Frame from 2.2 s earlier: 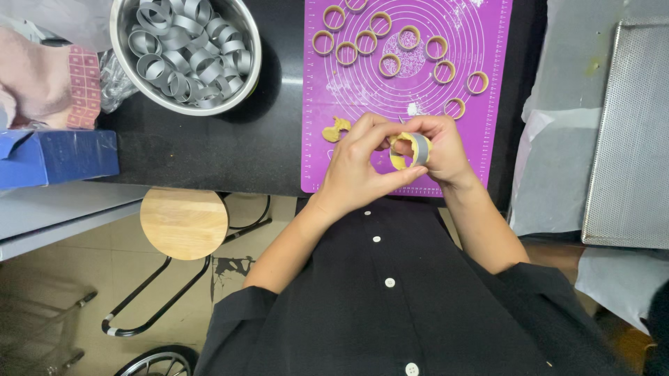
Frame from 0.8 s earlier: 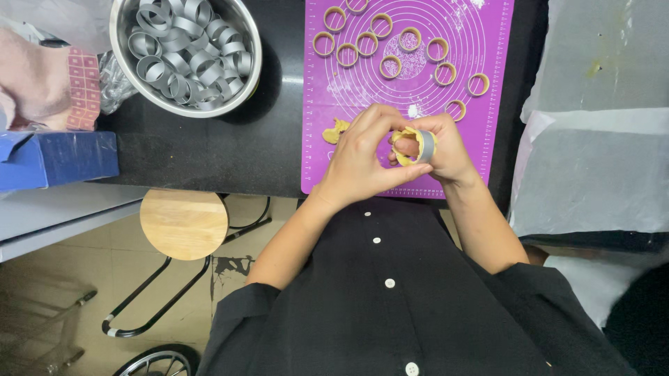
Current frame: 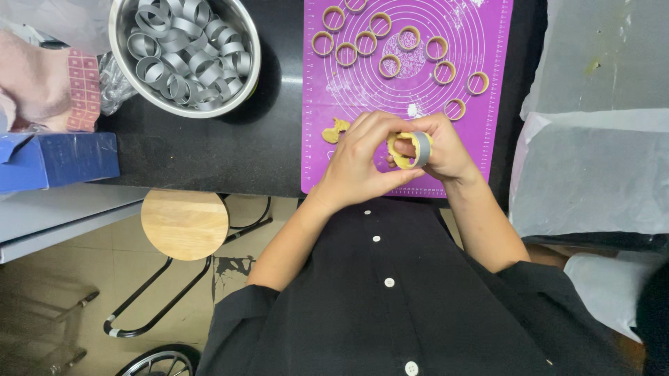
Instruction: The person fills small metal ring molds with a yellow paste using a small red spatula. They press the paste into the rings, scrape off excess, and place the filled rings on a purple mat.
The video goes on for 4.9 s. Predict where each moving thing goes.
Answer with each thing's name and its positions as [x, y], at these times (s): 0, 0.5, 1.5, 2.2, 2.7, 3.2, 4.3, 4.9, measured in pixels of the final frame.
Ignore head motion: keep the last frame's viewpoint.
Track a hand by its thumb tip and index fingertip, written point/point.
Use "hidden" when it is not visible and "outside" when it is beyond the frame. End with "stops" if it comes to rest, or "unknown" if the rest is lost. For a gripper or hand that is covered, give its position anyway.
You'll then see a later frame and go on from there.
metal ring mold lined with yellow paste: [411, 150] [384, 135] [418, 151] [420, 154] [417, 151] [391, 137] [346, 128] [360, 134]
left hand: [416, 173]/[408, 130] [393, 164]/[383, 115] [411, 170]/[421, 129] [414, 175]/[425, 133] [411, 172]/[423, 129] [398, 165]/[390, 116] [356, 148]/[336, 117] [365, 154]/[352, 120]
right hand: [398, 145]/[388, 138] [400, 129]/[400, 118] [408, 146]/[398, 141] [407, 148]/[399, 148] [405, 145]/[396, 145] [418, 123]/[403, 120] [406, 150]/[400, 136] [407, 152]/[402, 136]

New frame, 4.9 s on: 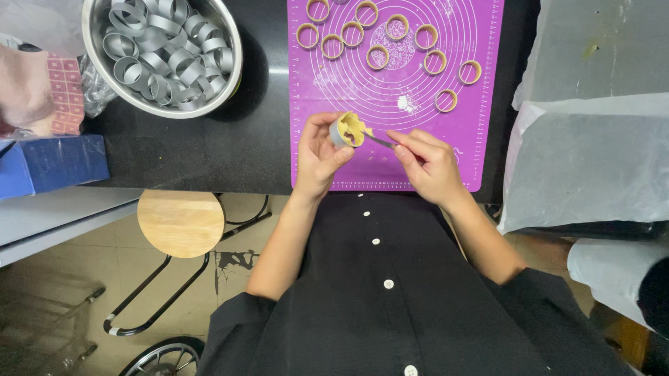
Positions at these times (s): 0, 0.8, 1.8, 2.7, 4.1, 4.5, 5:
metal ring mold lined with yellow paste: [347, 131] [352, 132] [355, 137] [351, 139] [343, 145] [334, 124] [345, 130]
left hand: [352, 151]/[338, 116] [355, 154]/[348, 114] [339, 133]/[352, 118] [341, 136]/[356, 117] [334, 149]/[355, 121] [316, 124]/[334, 117] [353, 148]/[337, 114]
right hand: [395, 147]/[390, 131] [391, 149]/[384, 134] [394, 150]/[391, 116] [393, 151]/[388, 121] [395, 149]/[379, 124] stops

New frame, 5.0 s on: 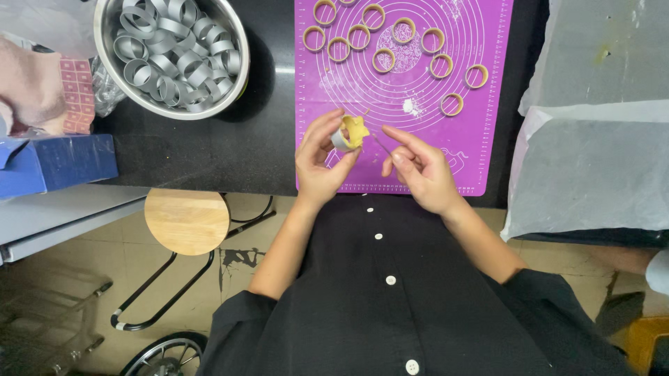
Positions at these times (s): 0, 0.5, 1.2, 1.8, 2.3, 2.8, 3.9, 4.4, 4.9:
metal ring mold lined with yellow paste: [349, 134] [355, 139] [357, 143] [355, 143] [351, 141] [352, 143] [352, 147] [350, 148] [349, 152]
left hand: [357, 151]/[342, 117] [362, 158]/[344, 127] [359, 162]/[349, 137] [363, 165]/[346, 124] [349, 160]/[341, 125] [341, 147]/[346, 124] [335, 146]/[352, 123] [339, 153]/[352, 130] [330, 143]/[354, 131]

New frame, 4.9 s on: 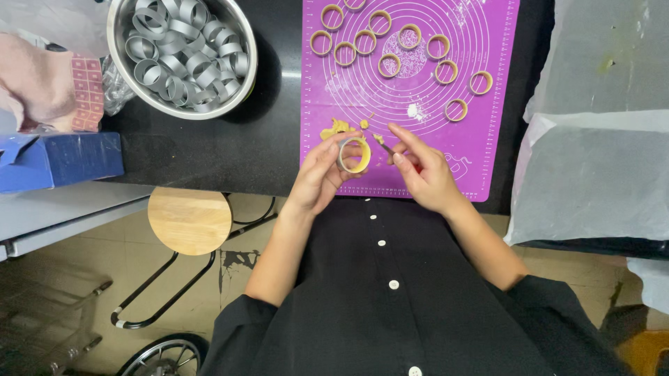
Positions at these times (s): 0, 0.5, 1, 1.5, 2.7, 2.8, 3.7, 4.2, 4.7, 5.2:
metal ring mold lined with yellow paste: [353, 155] [343, 133] [369, 146] [368, 152] [373, 166] stops
small red-handled spatula: [394, 155] [388, 141] [407, 138] stops
left hand: [334, 145]/[358, 134] [320, 133]/[338, 136] [346, 150]/[369, 149] [344, 161]/[375, 134] [346, 175]/[375, 161] [340, 173]/[376, 158] [347, 178]/[370, 176] [343, 175]/[369, 174] stops
right hand: [396, 159]/[392, 125] [388, 149]/[384, 130] [357, 164]/[382, 103] [361, 173]/[390, 102] [361, 185]/[393, 117] [360, 186]/[393, 120] [361, 189]/[391, 124] [361, 186]/[390, 123] [361, 187]/[389, 125] [363, 187]/[390, 120]

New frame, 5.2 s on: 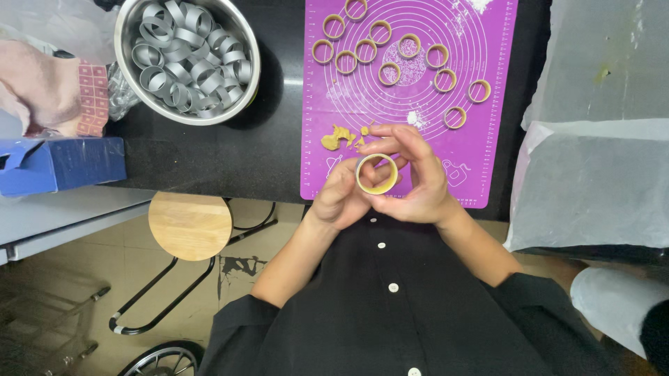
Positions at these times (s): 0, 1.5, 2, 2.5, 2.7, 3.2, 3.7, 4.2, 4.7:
metal ring mold lined with yellow paste: [376, 173] [373, 168] [373, 169] [376, 163] [375, 164] [382, 158] [387, 145] [384, 145] [391, 160]
left hand: [345, 178]/[368, 181] [347, 175]/[379, 153] [342, 165]/[375, 160] [343, 163]/[365, 169] [337, 164]/[366, 167] [349, 160]/[384, 149] [396, 167]/[369, 121] [395, 160]/[366, 119] [396, 166]/[402, 145]
right hand: [363, 192]/[390, 126] [366, 192]/[395, 121] [364, 186]/[394, 120] [365, 178]/[403, 117] [366, 176]/[404, 117] [373, 180]/[415, 106] [392, 169]/[419, 112] [408, 175]/[419, 116] [401, 143]/[404, 127]

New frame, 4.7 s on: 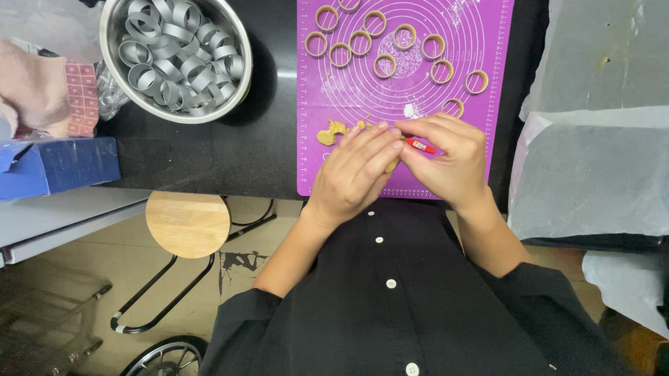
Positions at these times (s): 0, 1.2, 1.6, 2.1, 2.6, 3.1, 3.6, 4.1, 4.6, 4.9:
metal ring mold lined with yellow paste: [388, 157] [317, 122] [336, 138] [355, 158] [351, 162] [342, 164] [339, 152] [370, 158] [373, 161] [375, 165]
small red-handled spatula: [410, 142] [399, 138] [409, 137] [398, 164] [404, 160] [410, 152] [387, 149] [402, 158] stops
left hand: [393, 162]/[398, 141] [305, 133]/[309, 103] [344, 165]/[322, 122] [364, 189]/[346, 139] [336, 183]/[352, 130] [315, 161]/[351, 136] [311, 156]/[335, 128] [345, 169]/[365, 152] [346, 168]/[366, 169] [344, 168]/[370, 172]
right hand: [397, 139]/[400, 122] [405, 151]/[408, 140] [409, 145]/[401, 138] [401, 167]/[394, 149] [408, 162]/[401, 146] [410, 152]/[406, 135] [383, 150]/[386, 143] [354, 180]/[376, 118] [363, 183]/[383, 115] [365, 183]/[384, 123]

